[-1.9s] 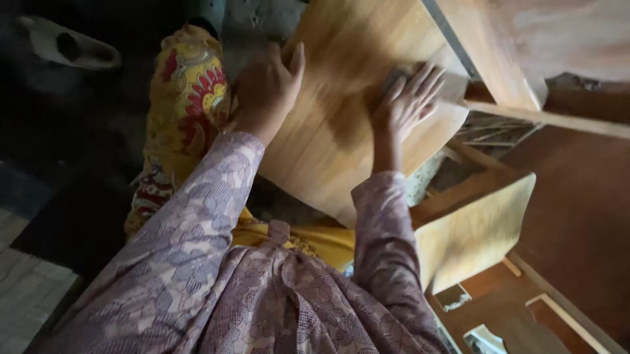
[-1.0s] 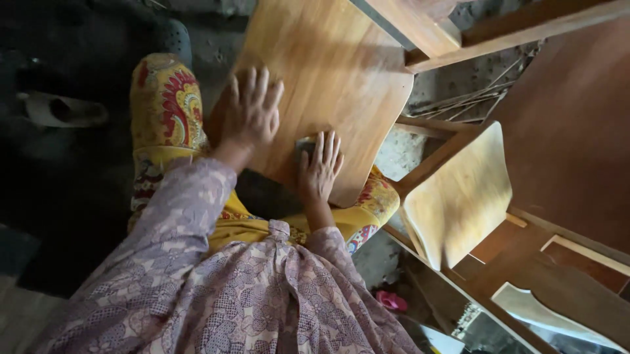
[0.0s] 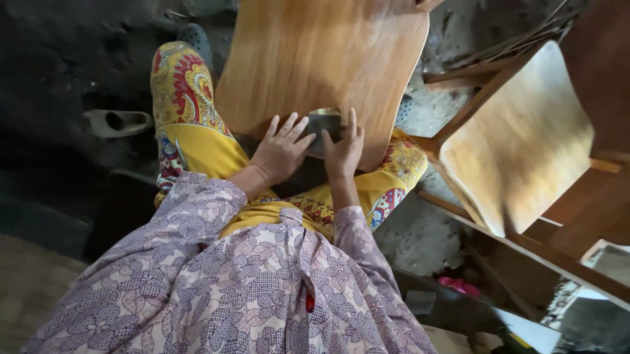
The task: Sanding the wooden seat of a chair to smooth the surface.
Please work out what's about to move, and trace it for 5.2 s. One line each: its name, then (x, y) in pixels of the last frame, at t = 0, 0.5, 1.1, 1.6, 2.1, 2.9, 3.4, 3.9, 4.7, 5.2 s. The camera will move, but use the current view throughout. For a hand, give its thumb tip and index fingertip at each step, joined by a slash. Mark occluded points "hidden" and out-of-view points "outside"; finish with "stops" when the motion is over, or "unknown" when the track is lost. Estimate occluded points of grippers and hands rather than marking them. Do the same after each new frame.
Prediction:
small grey sandpaper pad: (323, 130) (320, 133) (318, 117) (313, 92) (327, 42) (326, 37) (308, 114) (349, 15) (344, 61) (341, 87)
left hand: (305, 152)/(315, 135) (325, 158)/(338, 138) (318, 128)/(331, 115) (311, 104)/(325, 88) (335, 54)/(338, 25) (334, 48)/(337, 22) (318, 129)/(328, 111) (353, 21)/(354, 11) unknown
right hand: (323, 133)/(353, 109) (328, 137)/(334, 120) (343, 136)/(351, 124) (349, 130)/(350, 120) (346, 129)/(346, 118) (343, 123)/(344, 114) (345, 121)/(344, 112) (344, 124)/(343, 115) (347, 121)/(349, 111) (350, 122)/(358, 112)

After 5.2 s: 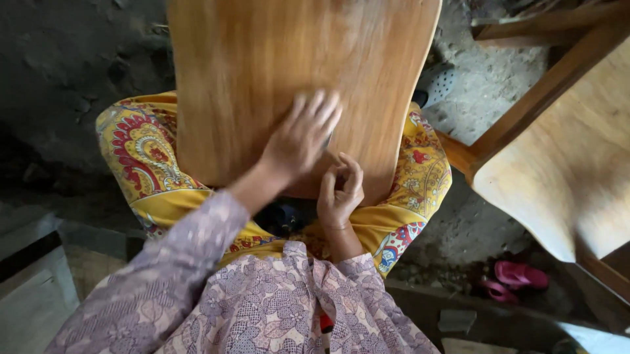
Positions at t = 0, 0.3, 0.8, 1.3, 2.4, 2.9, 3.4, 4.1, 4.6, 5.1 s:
small grey sandpaper pad: (318, 124) (319, 125) (322, 127) hidden (293, 57) (296, 83) (303, 78) (310, 111) (314, 133) (303, 147)
left hand: (319, 131)/(341, 104) (368, 29)/outside (337, 148)/(348, 119) unknown
right hand: (336, 167)/(343, 156) (333, 165)/(339, 154) (338, 165)/(341, 156) (339, 162)/(343, 153) (331, 164)/(332, 155) (334, 161)/(330, 153) (333, 168)/(330, 157) (339, 159)/(340, 149) (342, 167)/(343, 157) (342, 161)/(344, 153)

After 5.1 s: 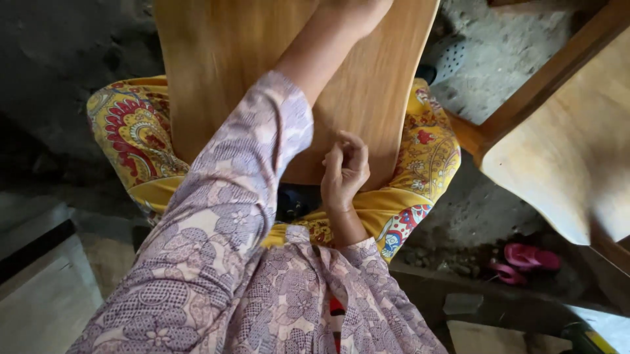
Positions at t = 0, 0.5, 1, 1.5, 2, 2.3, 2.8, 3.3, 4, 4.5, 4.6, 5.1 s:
small grey sandpaper pad: (298, 129) (288, 143) (283, 155) (278, 166) (276, 171) (279, 174) (272, 156) outside (285, 26) (272, 5) (274, 70) outside
left hand: (372, 7)/(371, 6) (293, 157)/(314, 128) (343, 21)/outside (290, 179)/(299, 154) (258, 162)/(273, 147) (236, 154)/(243, 144) (194, 78)/(148, 55) (186, 80)/(144, 51) (185, 81)/(143, 50) (184, 79)/(143, 50) (185, 80)/(143, 50) (189, 80)/(146, 49)
right hand: (339, 144)/(341, 135) (336, 146)/(338, 137) (337, 142)/(338, 131) (329, 159)/(334, 146) (299, 165)/(298, 147) (278, 167)/(278, 158) (265, 168)/(259, 145) outside (285, 32)/(275, 7) (260, 4)/(273, 1) (270, 69)/(265, 45) outside

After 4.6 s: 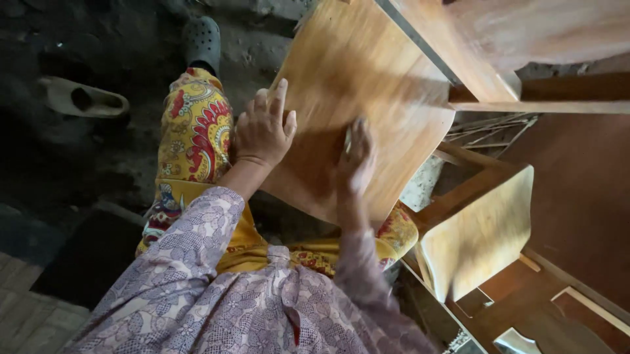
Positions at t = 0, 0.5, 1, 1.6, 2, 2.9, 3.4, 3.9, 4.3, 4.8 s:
small grey sandpaper pad: (355, 138) (386, 44) (343, 168) (407, 52) (368, 169) (387, 163) (435, 96) (411, 127) (360, 194) (354, 209)
left hand: (293, 113)/(282, 79) (294, 114)/(284, 79) (294, 115)/(285, 80) (294, 116)/(284, 81) (296, 114)/(286, 81) (298, 113)/(289, 80) (299, 112)/(293, 75) (302, 113)/(296, 76) (290, 130)/(281, 98) (242, 118)/(235, 106)
right hand: (353, 136)/(357, 120) (384, 57)/(384, 38) (334, 175)/(338, 151) (402, 55)/(409, 45) (360, 174)/(364, 155) (380, 173)/(384, 150) (423, 106)/(428, 90) (401, 136)/(414, 117) (344, 199)/(356, 184) (327, 227)/(347, 198)

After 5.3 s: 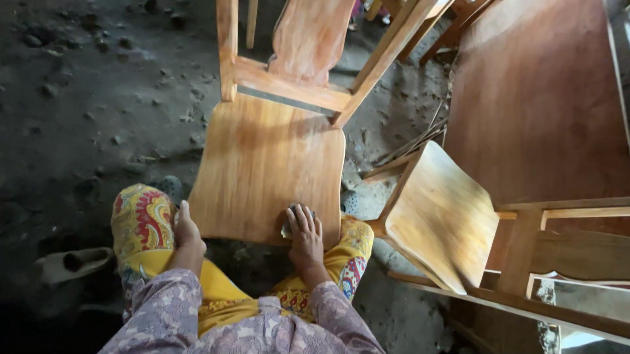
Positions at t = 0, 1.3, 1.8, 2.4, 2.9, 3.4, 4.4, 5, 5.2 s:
small grey sandpaper pad: (297, 221) (295, 218) (291, 230) (295, 158) (291, 219) (298, 144) (299, 152) (305, 160) (293, 199)
left hand: (185, 197)/(186, 201) (182, 193)/(184, 204) (183, 197)/(181, 205) (181, 197)/(185, 210) (181, 198)/(188, 211) (180, 201)/(186, 211) (183, 207)/(186, 217) (187, 205)/(187, 214) (187, 201)/(188, 211)
right hand: (293, 243)/(288, 209) (290, 244)/(288, 207) (271, 246)/(283, 216) (272, 170)/(289, 149) (282, 233)/(282, 209) (291, 149)/(291, 137) (296, 163)/(295, 141) (300, 171)/(300, 150) (284, 212)/(288, 185)

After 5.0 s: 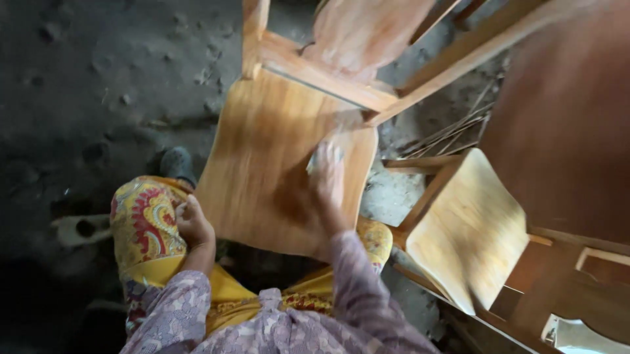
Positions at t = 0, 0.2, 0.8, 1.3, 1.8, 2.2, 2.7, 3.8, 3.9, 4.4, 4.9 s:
small grey sandpaper pad: (323, 159) (305, 204) (300, 235) (293, 236) (288, 240) (286, 239) (268, 232) (270, 226) (276, 199) (264, 215) (282, 189)
left hand: (191, 195)/(191, 202) (190, 192)/(192, 199) (201, 206)/(187, 198) (214, 224)/(200, 205) (278, 265)/(294, 244) (276, 251)/(288, 236) (272, 244)/(271, 229) (269, 235)/(281, 216) (278, 207)/(286, 191) (270, 225)/(272, 206) (291, 198)/(290, 179)
right hand: (316, 170)/(319, 148) (293, 217)/(301, 190) (278, 272)/(284, 231) (278, 271)/(279, 231) (285, 265)/(287, 250) (287, 268)/(286, 260) (292, 264)/(290, 247) (291, 262)/(312, 234) (290, 260)/(319, 233) (344, 228)/(353, 223) (344, 220)/(342, 220)

